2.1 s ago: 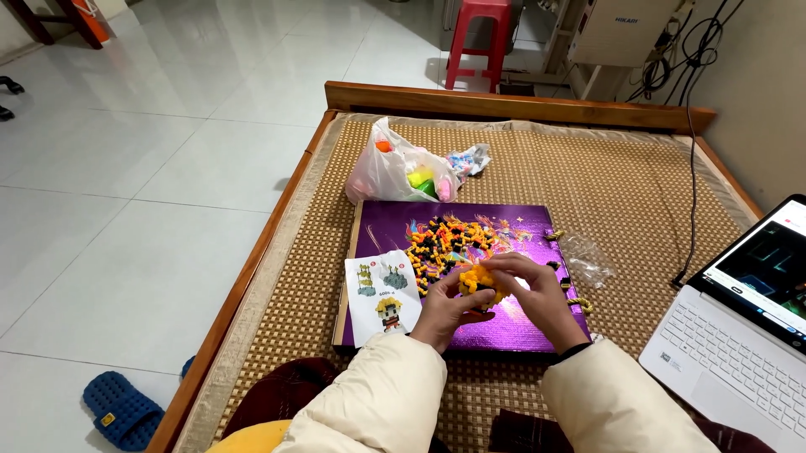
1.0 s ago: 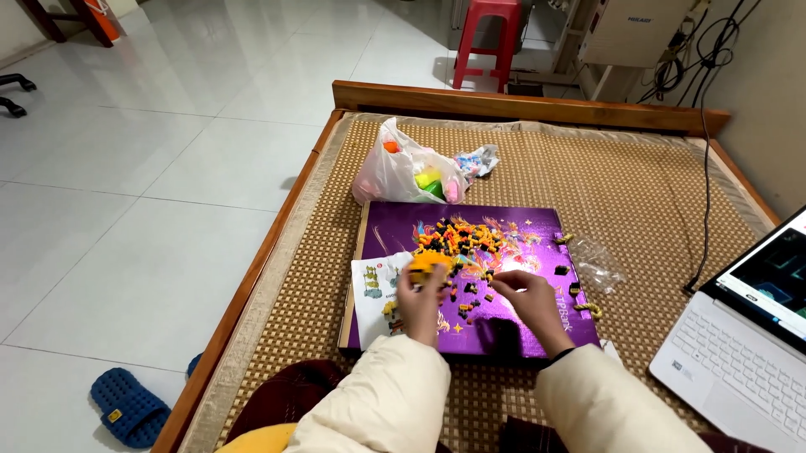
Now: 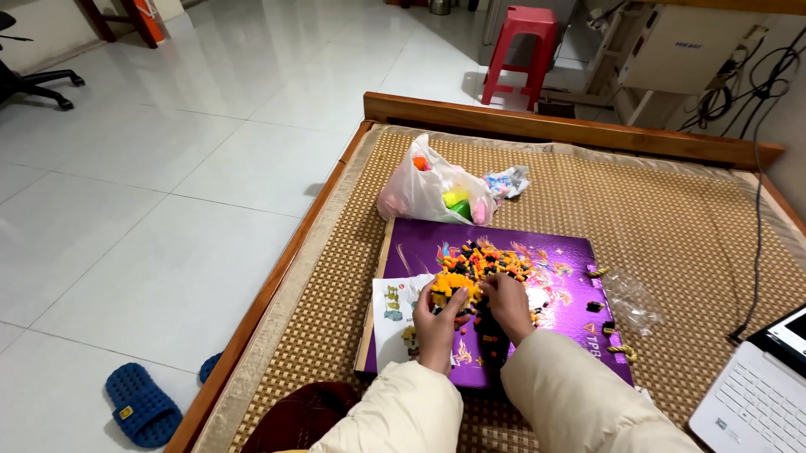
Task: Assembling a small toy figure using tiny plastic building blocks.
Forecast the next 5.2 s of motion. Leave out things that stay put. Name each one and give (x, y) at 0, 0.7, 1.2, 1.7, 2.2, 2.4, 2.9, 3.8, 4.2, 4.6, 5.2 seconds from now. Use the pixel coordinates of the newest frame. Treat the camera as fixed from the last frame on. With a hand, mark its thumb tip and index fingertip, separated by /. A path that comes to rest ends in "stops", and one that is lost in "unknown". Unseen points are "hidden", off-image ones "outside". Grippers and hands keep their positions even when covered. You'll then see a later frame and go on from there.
yellow-haired block figure: (453, 292) (515, 317) (522, 323) (521, 321) (522, 322) (522, 320) (520, 318) (520, 319) (503, 330) (484, 334) (471, 339)
left hand: (470, 285)/(446, 277) (519, 333)/(516, 309) (523, 339)/(513, 304) (523, 336)/(512, 300) (527, 339)/(518, 301) (525, 338)/(516, 301) (528, 330)/(517, 302) (522, 325)/(520, 303) (504, 299)/(500, 307) (488, 295)/(491, 309) (480, 310)/(481, 315)
right hand: (482, 284)/(483, 285) (557, 293)/(552, 283) (540, 301)/(532, 298) (534, 302)/(534, 293) (539, 297)/(533, 293) (539, 301)/(536, 294) (538, 298)/(530, 293) (544, 309)/(535, 291) (505, 352)/(505, 299) (489, 355)/(492, 305) (472, 362)/(478, 312)

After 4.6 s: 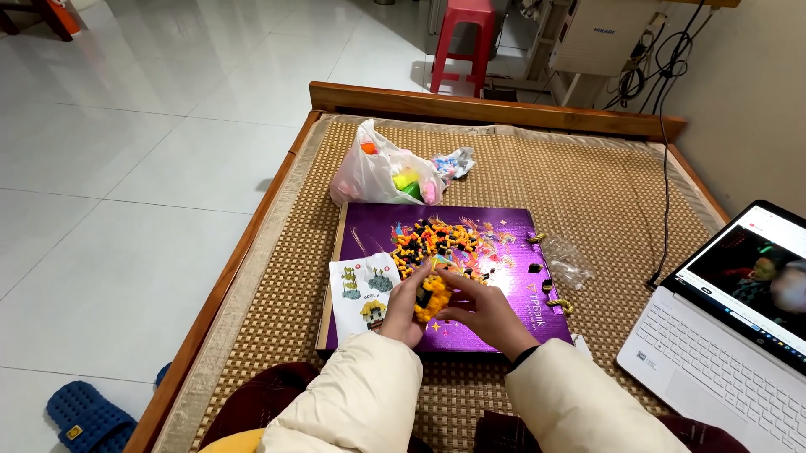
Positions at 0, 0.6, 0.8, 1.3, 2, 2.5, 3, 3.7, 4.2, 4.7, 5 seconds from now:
yellow-haired block figure: (432, 298) (421, 305) (420, 303) (407, 276) (453, 253) (458, 250) (456, 249) (457, 250) (454, 250) (449, 242) (451, 243)
left hand: (432, 261)/(436, 276) (427, 277)/(429, 283) (419, 270)/(426, 273) (395, 265)/(400, 263) (438, 257)/(430, 255) (452, 252)/(432, 252) (451, 253)/(431, 252) (451, 253)/(431, 254) (444, 250)/(430, 255) (456, 255)/(438, 240) (460, 256)/(440, 235)
right hand: (438, 317)/(438, 272) (424, 327)/(426, 280) (428, 321)/(420, 279) (431, 251)/(435, 255) (485, 251)/(485, 235) (476, 239)/(481, 230) (479, 242)/(481, 230) (476, 240)/(479, 230) (480, 246)/(475, 233) (479, 247)/(477, 241) (481, 250)/(479, 245)

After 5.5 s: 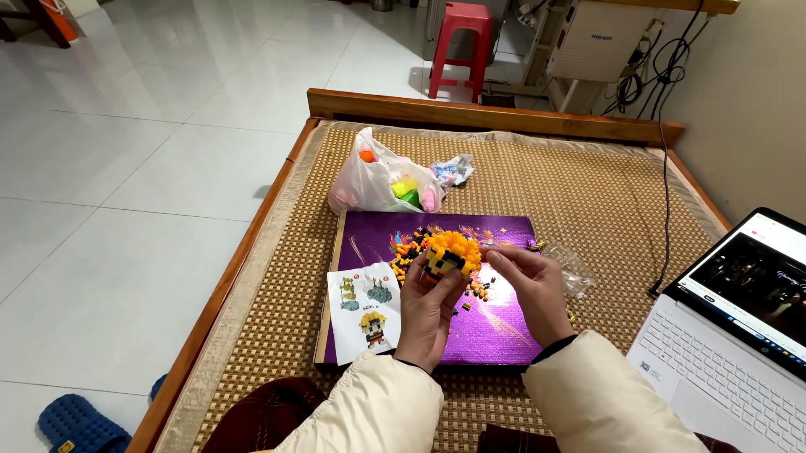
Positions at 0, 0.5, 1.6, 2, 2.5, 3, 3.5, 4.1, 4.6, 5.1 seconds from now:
yellow-haired block figure: (451, 255) (443, 256) (448, 274) stops
small block leg piece: hidden hidden (530, 276) (490, 309) (469, 309) (463, 314) (468, 309) (466, 310) (474, 307) (478, 306)
right hand: (491, 255)/(483, 250) (519, 244)/(519, 242) (523, 284)/(530, 277) (487, 317)/(482, 302) (470, 316)/(466, 302) (471, 316)/(464, 313) (477, 307)/(468, 306) (477, 310)/(467, 304) (484, 304)/(479, 305) (484, 305)/(475, 302)

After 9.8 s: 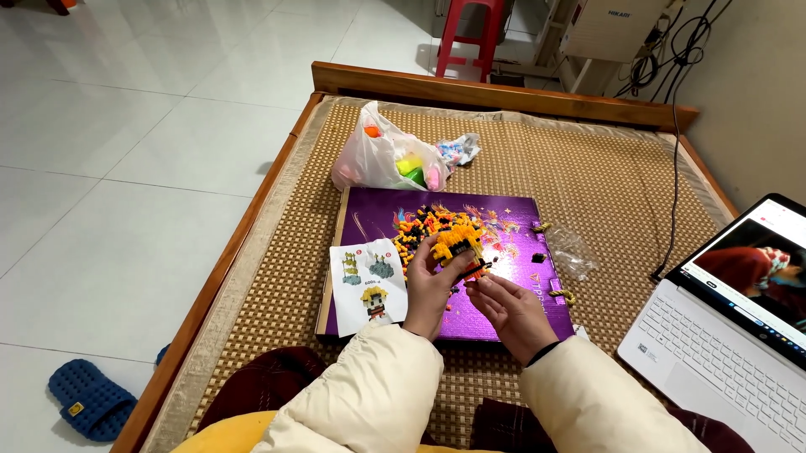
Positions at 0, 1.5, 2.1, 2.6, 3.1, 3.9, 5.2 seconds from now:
yellow-haired block figure: (460, 250) (295, 218) (290, 220) (318, 216) (417, 226) (447, 231) (433, 245)
small block leg piece: (475, 278) hidden hidden hidden (452, 263) (465, 257) hidden
left hand: (471, 251)/(448, 233) (293, 211)/(286, 214) (286, 212)/(283, 215) (318, 205)/(312, 208) (429, 225)/(414, 206) (461, 239)/(436, 211) (444, 238)/(411, 232)
right hand: (481, 281)/(478, 275) (378, 321)/(376, 296) (385, 340)/(393, 300) (459, 285)/(458, 271) (462, 272)/(459, 255) (474, 264)/(477, 250) (536, 260)/(548, 248)

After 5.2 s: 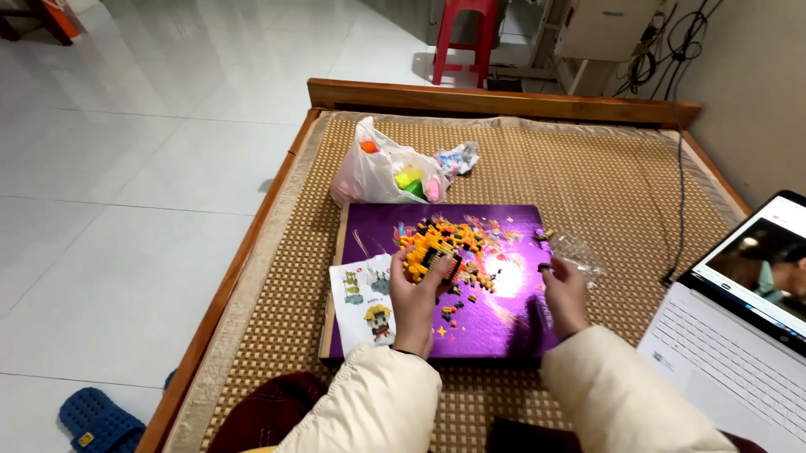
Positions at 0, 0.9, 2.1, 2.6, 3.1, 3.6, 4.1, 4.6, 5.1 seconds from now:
yellow-haired block figure: (432, 262) (439, 261) (464, 286) (468, 287) (471, 280) (470, 271) (474, 269) (473, 270) (490, 295)
small block leg piece: hidden hidden hidden hidden (498, 283) (499, 272) (505, 270) (502, 281) (503, 325)
small block leg piece: (544, 268) (492, 288) (494, 295) (508, 297) (511, 290) (501, 292) (504, 291) (497, 297) (484, 325)
left hand: (442, 256)/(410, 249) (443, 255)/(423, 253) (471, 288)/(450, 278) (477, 288)/(458, 278) (477, 278)/(457, 267) (472, 270)/(453, 254) (479, 271)/(457, 250) (480, 276)/(465, 249) (490, 303)/(467, 255)
right hand: (541, 269)/(552, 256) (494, 301)/(495, 283) (505, 306)/(496, 287) (522, 291)/(512, 282) (516, 303)/(513, 280) (500, 308)/(508, 288) (501, 307)/(510, 288) (492, 316)/(502, 296) (493, 286)/(491, 266)

